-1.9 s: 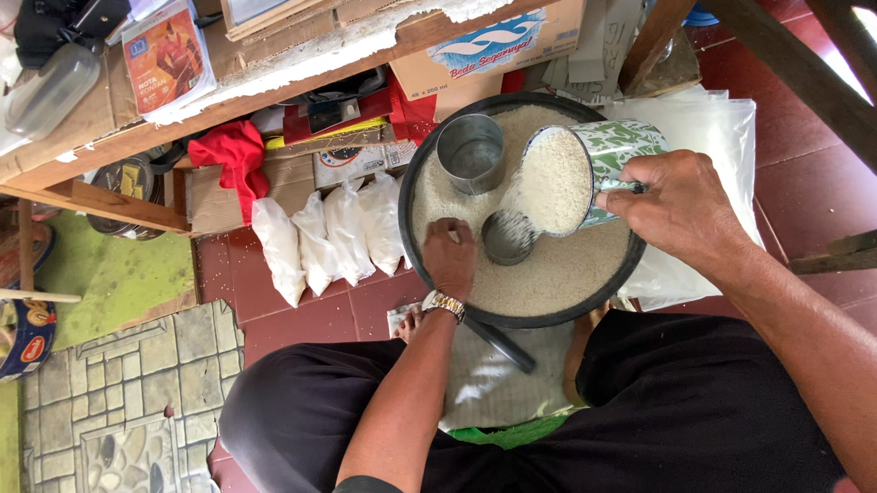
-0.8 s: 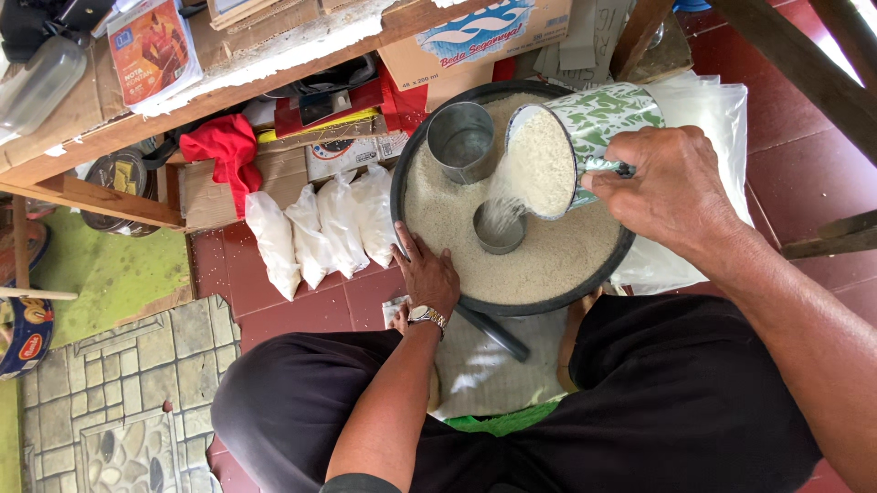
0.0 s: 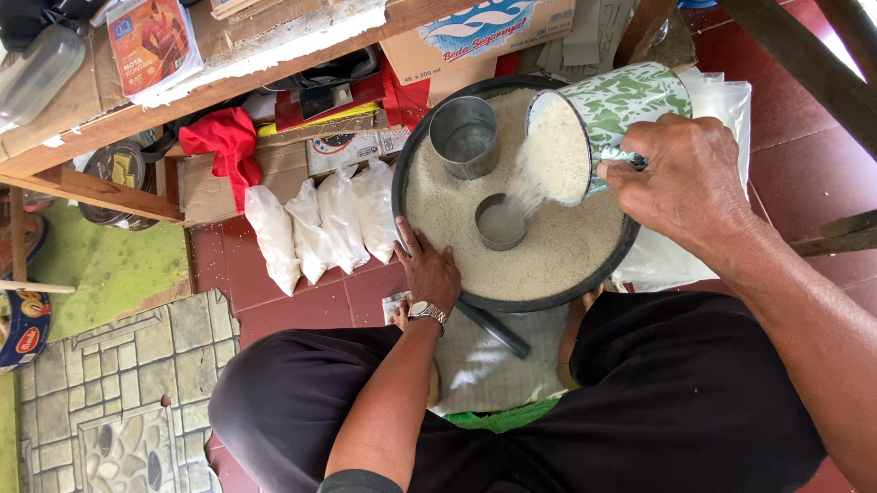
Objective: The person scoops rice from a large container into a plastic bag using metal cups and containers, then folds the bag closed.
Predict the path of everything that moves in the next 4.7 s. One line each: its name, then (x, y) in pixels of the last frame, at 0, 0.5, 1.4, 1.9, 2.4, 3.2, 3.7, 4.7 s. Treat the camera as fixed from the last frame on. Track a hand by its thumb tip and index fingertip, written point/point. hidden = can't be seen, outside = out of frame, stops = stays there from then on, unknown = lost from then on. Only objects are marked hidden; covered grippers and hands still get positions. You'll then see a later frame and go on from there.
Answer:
green and white enamel mug: (607, 130) (588, 135) (596, 126) (595, 126) (584, 130) (600, 119) (589, 120) (600, 116)
right hand: (614, 169)/(648, 174) (597, 175)/(640, 186) (606, 171)/(643, 179) (602, 175)/(644, 182) (595, 179)/(632, 186) (611, 177)/(645, 182) (598, 181)/(636, 187) (601, 179)/(635, 181)

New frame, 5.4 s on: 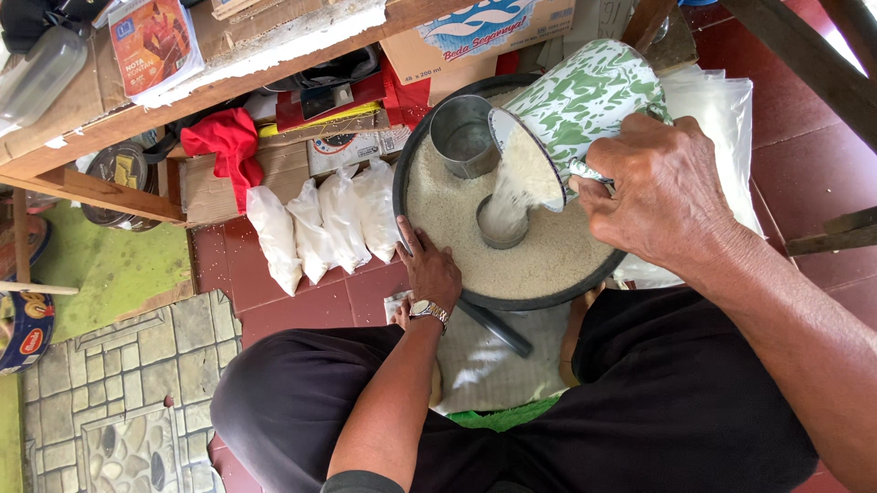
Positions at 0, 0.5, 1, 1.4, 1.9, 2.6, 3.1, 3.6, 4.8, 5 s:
green and white enamel mug: (580, 118) (600, 106) (591, 110) (577, 115) (595, 105) (581, 107) (574, 111) (597, 99) (571, 152) (569, 151)
left hand: (448, 247)/(417, 228) (447, 248)/(416, 228) (447, 247)/(418, 228) (447, 249)/(417, 228) (447, 248)/(417, 228) (448, 249)/(417, 228) (447, 248)/(417, 229) (447, 248)/(417, 229) (449, 302)/(430, 303) (466, 303)/(459, 303)
right hand: (592, 184)/(621, 187) (597, 174)/(628, 175) (596, 181)/(626, 185) (583, 184)/(614, 189) (596, 177)/(622, 179) (590, 179)/(618, 193) (594, 179)/(611, 200) (607, 173)/(622, 183) (606, 174)/(613, 165) (640, 179)/(643, 163)

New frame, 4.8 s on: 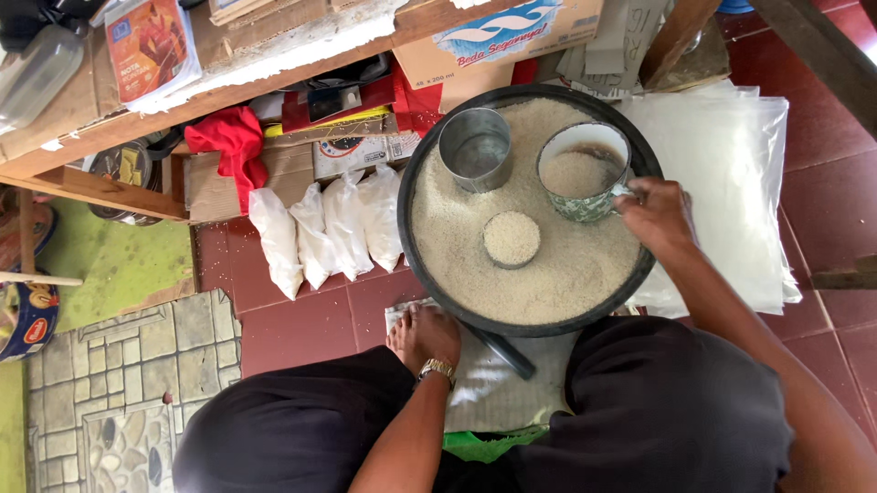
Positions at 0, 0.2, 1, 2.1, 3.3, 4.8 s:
narrow dark metal measuring cup: (511, 240) (511, 240) (511, 240) (511, 240) (511, 240) (570, 231)
wide grey metal measuring cup: (476, 149) (476, 149) (476, 149) (476, 149) (476, 149) (489, 178)
dark grey plastic pipe: (502, 349) (506, 352) (496, 303) (516, 230) (405, 334) (443, 323)
left hand: (449, 317)/(430, 317) (468, 316)/(461, 316) (470, 275)/(466, 279) (483, 217)/(465, 220) (413, 308)/(400, 312) (463, 182)/(458, 170)
right hand: (620, 198)/(628, 187) (657, 212)/(661, 192) (572, 289)/(559, 270) (569, 252)/(559, 236) (557, 252)/(540, 219) (556, 255)/(581, 203)

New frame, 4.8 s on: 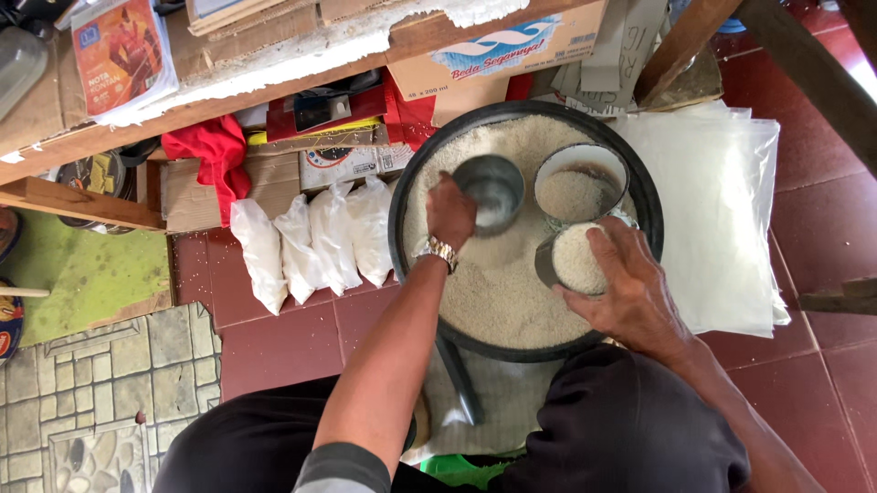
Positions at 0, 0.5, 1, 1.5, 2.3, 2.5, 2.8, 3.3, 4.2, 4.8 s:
narrow dark metal measuring cup: (575, 259) (593, 241) (552, 245) (550, 262) (613, 234) (617, 224) (610, 201) (578, 171) (565, 143) (577, 128)
left hand: (461, 198)/(455, 185) (471, 194)/(461, 186) (507, 228)/(521, 249) (516, 244)/(536, 246) (458, 209)/(453, 175) (456, 221)/(455, 206) (465, 217)/(453, 192) (435, 183)/(425, 206) (352, 198)/(356, 195) (350, 208)/(354, 204)
right hand: (561, 283)/(588, 232) (574, 265)/(605, 210) (542, 278)/(557, 215) (568, 285)/(592, 241) (637, 254)/(630, 235) (642, 245)/(639, 225) (631, 219)/(635, 203) (587, 177)/(614, 151) (573, 146)/(608, 111) (577, 130)/(617, 98)

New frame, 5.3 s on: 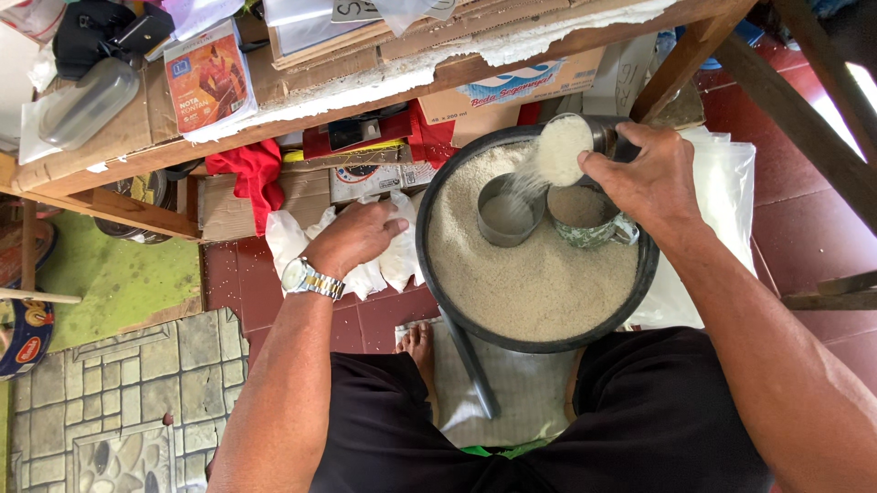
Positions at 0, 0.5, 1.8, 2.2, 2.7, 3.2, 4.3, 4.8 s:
narrow dark metal measuring cup: (578, 151) (585, 150) (591, 141) (585, 141) (591, 137) (590, 134) (593, 129) (580, 128)
left hand: (403, 222)/(399, 220) (426, 281)/(425, 276) (555, 275)/(543, 292) (562, 282)/(555, 297) (556, 285)/(554, 301) (560, 282)/(551, 297) (529, 297)/(536, 312) (516, 304)/(527, 318)
right hand: (588, 148)/(619, 121) (591, 157)/(620, 127) (585, 156)/(606, 142) (580, 157)/(608, 150) (582, 154)/(610, 140) (582, 152)/(610, 139) (580, 150)/(607, 125) (572, 155)/(596, 128)

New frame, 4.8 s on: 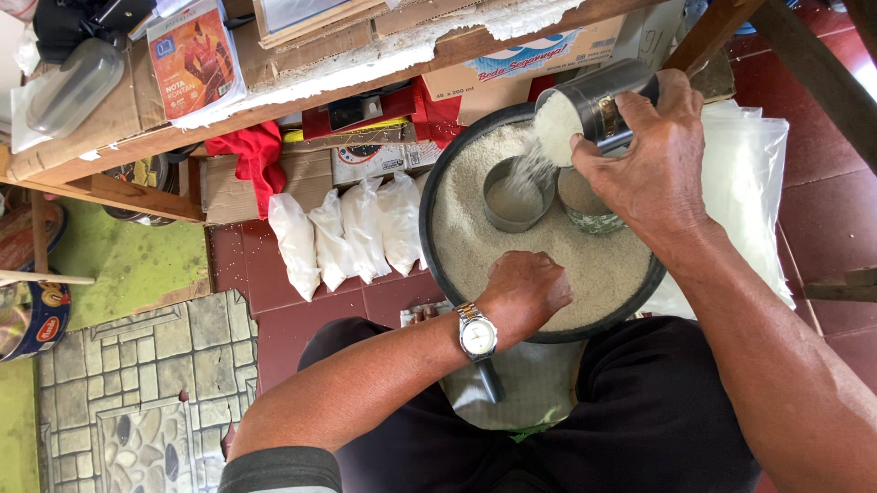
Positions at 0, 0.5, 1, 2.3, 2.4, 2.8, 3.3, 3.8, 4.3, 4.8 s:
narrow dark metal measuring cup: (595, 112) (592, 113) (593, 109) (601, 101) (604, 101) (600, 98) (592, 100) (602, 97) (605, 96) (592, 98)
left hand: (522, 297)/(533, 312) (519, 296)/(534, 312) (525, 294)/(540, 310) (501, 304)/(520, 320) (503, 302)/(521, 319) (515, 297)/(528, 315) (523, 295)/(532, 312) (521, 295)/(531, 313) (498, 306)/(510, 325) (499, 312)/(509, 331)
right hand: (585, 143)/(612, 113) (579, 145)/(606, 107) (578, 145)/(606, 101) (582, 138)/(615, 91) (585, 138)/(618, 97) (580, 140)/(620, 114) (574, 140)/(611, 116) (580, 137)/(619, 112) (581, 140)/(623, 109) (569, 145)/(611, 111)

